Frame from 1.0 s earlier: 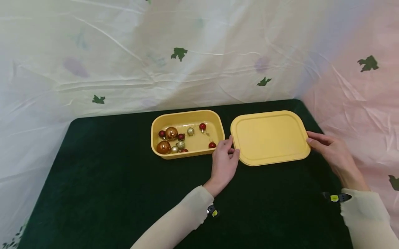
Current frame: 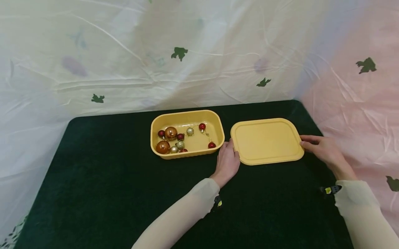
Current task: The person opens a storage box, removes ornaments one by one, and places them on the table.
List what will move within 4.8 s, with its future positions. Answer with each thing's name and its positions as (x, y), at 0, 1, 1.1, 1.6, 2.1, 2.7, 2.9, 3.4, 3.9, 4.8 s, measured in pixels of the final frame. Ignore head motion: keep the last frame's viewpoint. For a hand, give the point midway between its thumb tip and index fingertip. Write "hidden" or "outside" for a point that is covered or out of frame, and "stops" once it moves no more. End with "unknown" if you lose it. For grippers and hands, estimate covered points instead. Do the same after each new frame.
left hand: (235, 143) (241, 150) (242, 152) (243, 158) (213, 150) (163, 139) (155, 138) stops
right hand: (301, 140) (298, 142) (299, 141) (292, 137) (275, 135) (249, 137) (237, 138) (207, 140) (187, 139) (180, 142)

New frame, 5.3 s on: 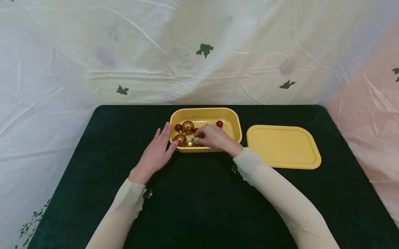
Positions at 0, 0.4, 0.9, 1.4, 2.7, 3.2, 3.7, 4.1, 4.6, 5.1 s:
small glittery gold ornament: (196, 140) (199, 136) (205, 137) (206, 150) (203, 169) stops
right hand: (195, 140) (198, 136) (205, 136) (206, 150) (204, 170) (209, 161) (213, 141) (209, 131) (206, 127) (204, 126)

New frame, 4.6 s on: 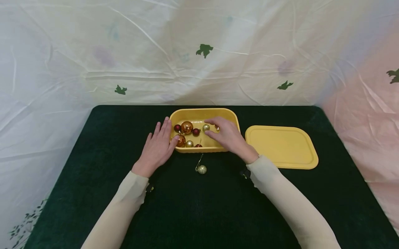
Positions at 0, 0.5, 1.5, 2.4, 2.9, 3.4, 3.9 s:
small gold ornament: (206, 128) (206, 128) (207, 128) (211, 128) (212, 136) (211, 148) (214, 161)
right hand: (205, 127) (204, 127) (206, 128) (211, 129) (212, 137) (210, 149) (214, 162)

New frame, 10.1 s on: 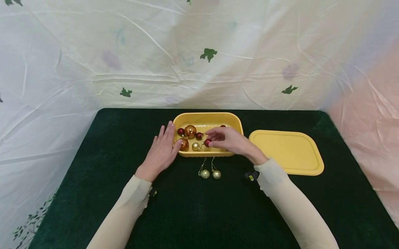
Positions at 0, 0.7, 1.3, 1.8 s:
small red ornament: (208, 142) (216, 144) (224, 149) (230, 157)
right hand: (208, 140) (217, 144) (224, 148) (231, 157)

